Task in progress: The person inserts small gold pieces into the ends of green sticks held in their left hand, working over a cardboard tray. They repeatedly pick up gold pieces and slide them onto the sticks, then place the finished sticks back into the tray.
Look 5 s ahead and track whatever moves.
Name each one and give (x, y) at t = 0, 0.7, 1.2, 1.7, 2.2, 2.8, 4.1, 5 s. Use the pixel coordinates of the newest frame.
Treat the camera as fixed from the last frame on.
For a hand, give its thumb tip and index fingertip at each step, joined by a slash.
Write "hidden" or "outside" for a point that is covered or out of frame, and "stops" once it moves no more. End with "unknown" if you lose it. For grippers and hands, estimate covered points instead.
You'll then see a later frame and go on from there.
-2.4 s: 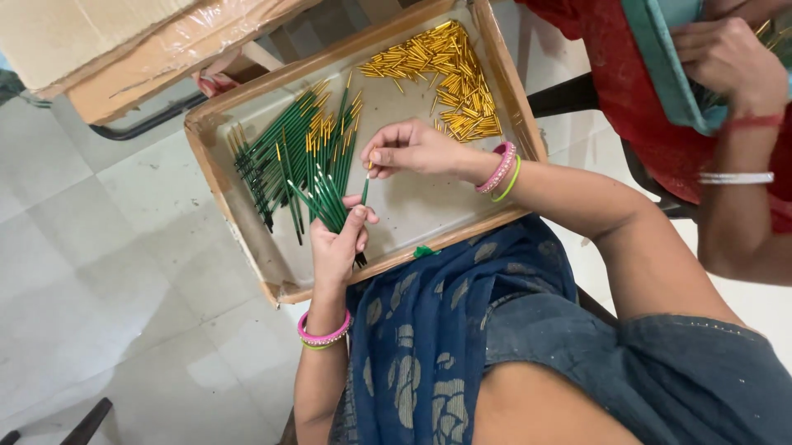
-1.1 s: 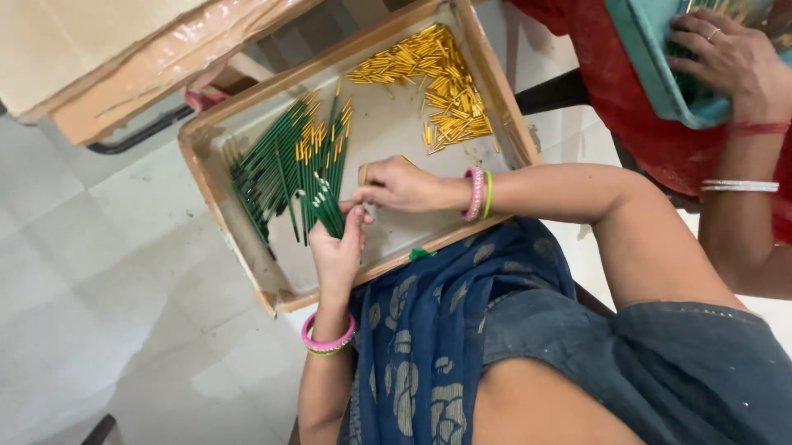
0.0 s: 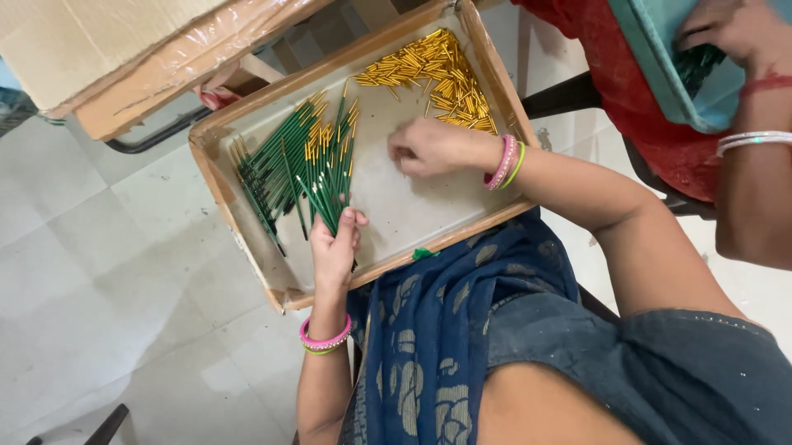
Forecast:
bunch of green sticks: (327, 208) (324, 216) (314, 218) (329, 222) (325, 224) (338, 229) (326, 210) (357, 212)
small gold piece: hidden hidden hidden hidden (371, 157) (369, 174) hidden hidden
left hand: (348, 211)/(348, 196) (357, 215)/(361, 203) (331, 206)/(333, 197) (351, 219)/(353, 204) (351, 219)/(355, 205) (354, 220)/(358, 206) (335, 219)/(349, 211) (366, 221)/(366, 213)
right hand: (409, 164)/(407, 158) (368, 174)/(362, 179) (395, 185)/(381, 179) (403, 178)/(398, 167) (376, 148)/(364, 153) (362, 185)/(373, 189) (399, 138)/(390, 136) (371, 133)/(349, 113)

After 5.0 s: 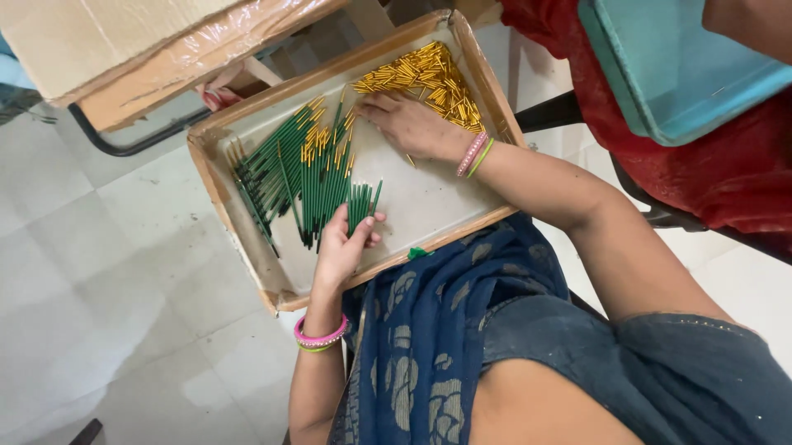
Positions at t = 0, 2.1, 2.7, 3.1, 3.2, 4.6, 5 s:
bunch of green sticks: (360, 208) (312, 190) (321, 192) (329, 194) (330, 194) (358, 190) (364, 194)
small gold piece: hidden hidden hidden hidden hidden (395, 144) (394, 164)
left hand: (369, 217)/(369, 209) (334, 205)/(335, 195) (349, 197)/(348, 192) (359, 204)/(367, 202) (362, 202)/(369, 201) (377, 197)/(380, 184) (382, 193)/(384, 182)
right hand: (379, 131)/(359, 109) (384, 150)/(369, 155) (384, 160)/(365, 169) (380, 166)/(379, 172) (379, 167)/(380, 173) (402, 136)/(391, 140) (390, 165)/(394, 169)

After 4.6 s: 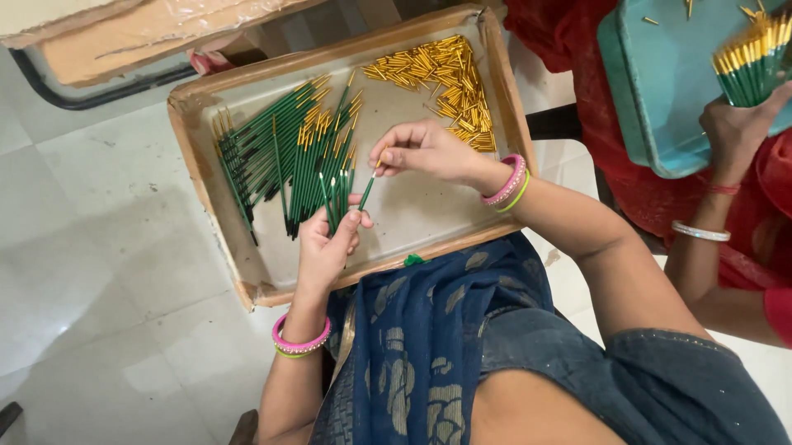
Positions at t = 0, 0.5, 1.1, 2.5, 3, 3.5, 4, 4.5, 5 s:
bunch of green sticks: (337, 204) (343, 208) (317, 198) (308, 198) (329, 198) (343, 204) (344, 208) (318, 204) (332, 207)
green stick: hidden hidden hidden hidden hidden (368, 191) (376, 191) (354, 236) (404, 189)
small gold piece: (379, 162) (376, 181) hidden hidden hidden hidden hidden hidden hidden
small gold piece: hidden hidden hidden hidden hidden (374, 171) (366, 183) (373, 163) (379, 143)
left hand: (355, 213)/(360, 199) (361, 210)/(364, 198) (327, 204)/(331, 189) (318, 201)/(320, 185) (338, 206)/(336, 187) (354, 212)/(360, 199) (356, 213)/(359, 198) (324, 208)/(328, 193) (344, 211)/(346, 196)
right hand: (386, 155)/(375, 157) (371, 182)/(375, 186) (406, 165)/(407, 156) (414, 139)/(409, 127) (402, 140)/(400, 134) (382, 162)/(370, 168) (363, 183)/(369, 190) (428, 134)/(423, 102) (395, 165)/(393, 159)

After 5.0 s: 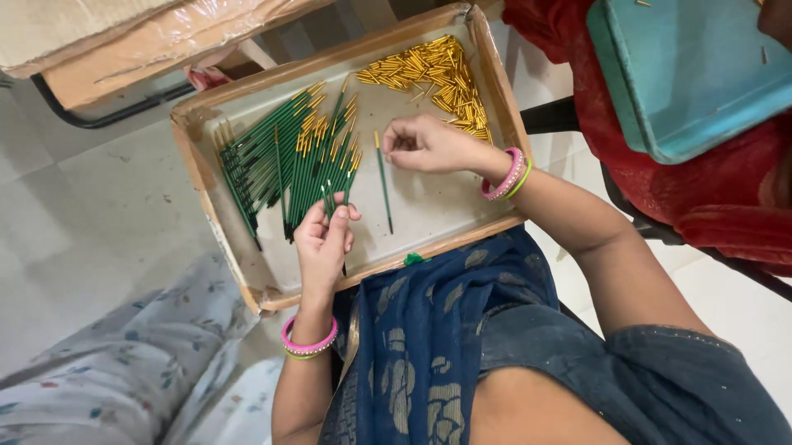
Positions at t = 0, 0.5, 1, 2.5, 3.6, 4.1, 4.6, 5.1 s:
bunch of green sticks: (330, 206) (342, 208) (347, 206) (346, 192) hidden hidden hidden hidden
left hand: (342, 210)/(344, 194) (353, 214)/(356, 199) (359, 214)/(362, 198) (347, 210)/(357, 200) (348, 209)/(351, 196) (346, 209)/(349, 193) (346, 208)/(345, 190) (348, 206)/(353, 194)
right hand: (392, 162)/(390, 156) (381, 166)/(367, 172) (369, 187)/(373, 190) (377, 155)/(365, 159) (413, 126)/(417, 120) (422, 125)/(418, 117) (417, 124)/(418, 116) (379, 150)/(365, 150)

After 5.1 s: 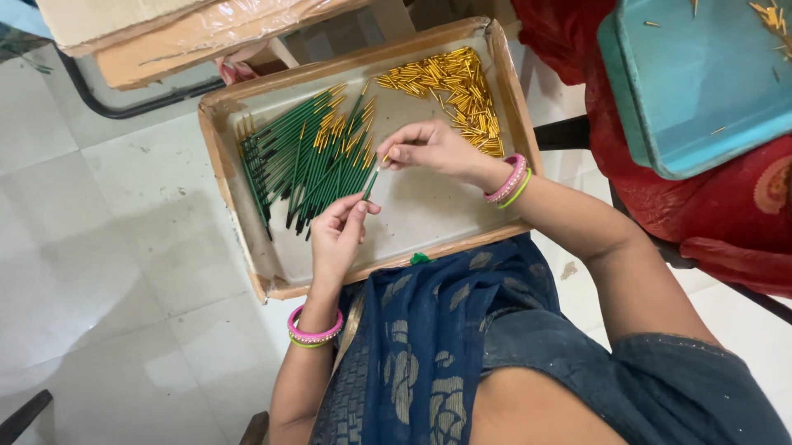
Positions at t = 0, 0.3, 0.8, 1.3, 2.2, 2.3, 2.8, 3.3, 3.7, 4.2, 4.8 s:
green stick: (369, 189) (373, 190) (374, 190) (377, 188) (361, 188) (360, 185) (357, 188) (362, 181) (359, 185) (351, 163) (353, 170)
small gold piece: (385, 159) (384, 172) (384, 169) (393, 157) outside outside outside outside outside hidden hidden
left hand: (362, 205)/(367, 193) (366, 206)/(370, 193) (370, 202)/(373, 189) (371, 205)/(378, 197) (355, 205)/(359, 196) (356, 202)/(360, 193) (351, 204)/(354, 195) (355, 198)/(357, 187) (355, 195)/(359, 183) (343, 182)/(349, 171) (347, 181)/(349, 165)
right hand: (396, 152)/(382, 151) (392, 166)/(380, 166) (381, 172)/(385, 181) (394, 153)/(391, 157) outside outside (417, 80)/(397, 67) (444, 87)/(443, 84) (416, 105)/(405, 96) (375, 132)/(362, 133) (360, 154)/(365, 158)

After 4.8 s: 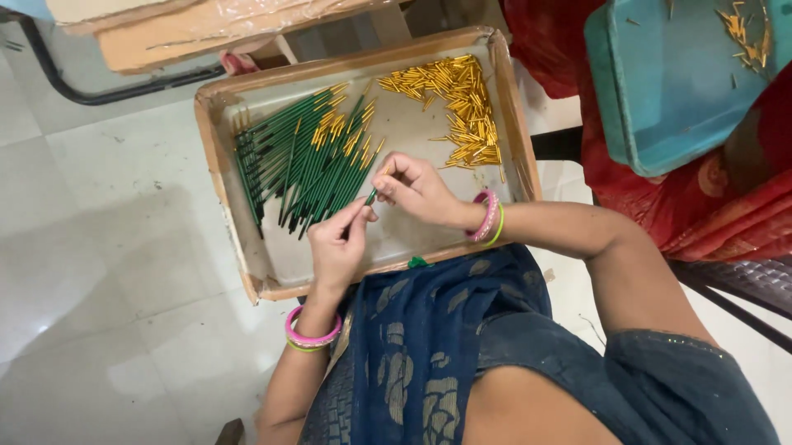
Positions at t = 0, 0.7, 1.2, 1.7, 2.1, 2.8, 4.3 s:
green stick: hidden hidden hidden hidden hidden (301, 144) (370, 182)
left hand: (365, 210)/(367, 194) (371, 201)/(363, 166) (308, 110)/(294, 103) (289, 133)/(288, 114) (290, 132)/(288, 113) (308, 142)/(302, 123) (365, 189)/(381, 190)
right hand: (378, 183)/(381, 187) (374, 203)/(368, 171) (365, 218)/(361, 172) (365, 223)/(357, 177) (367, 226)/(357, 182) (372, 195)/(360, 158) (377, 168)/(379, 171)

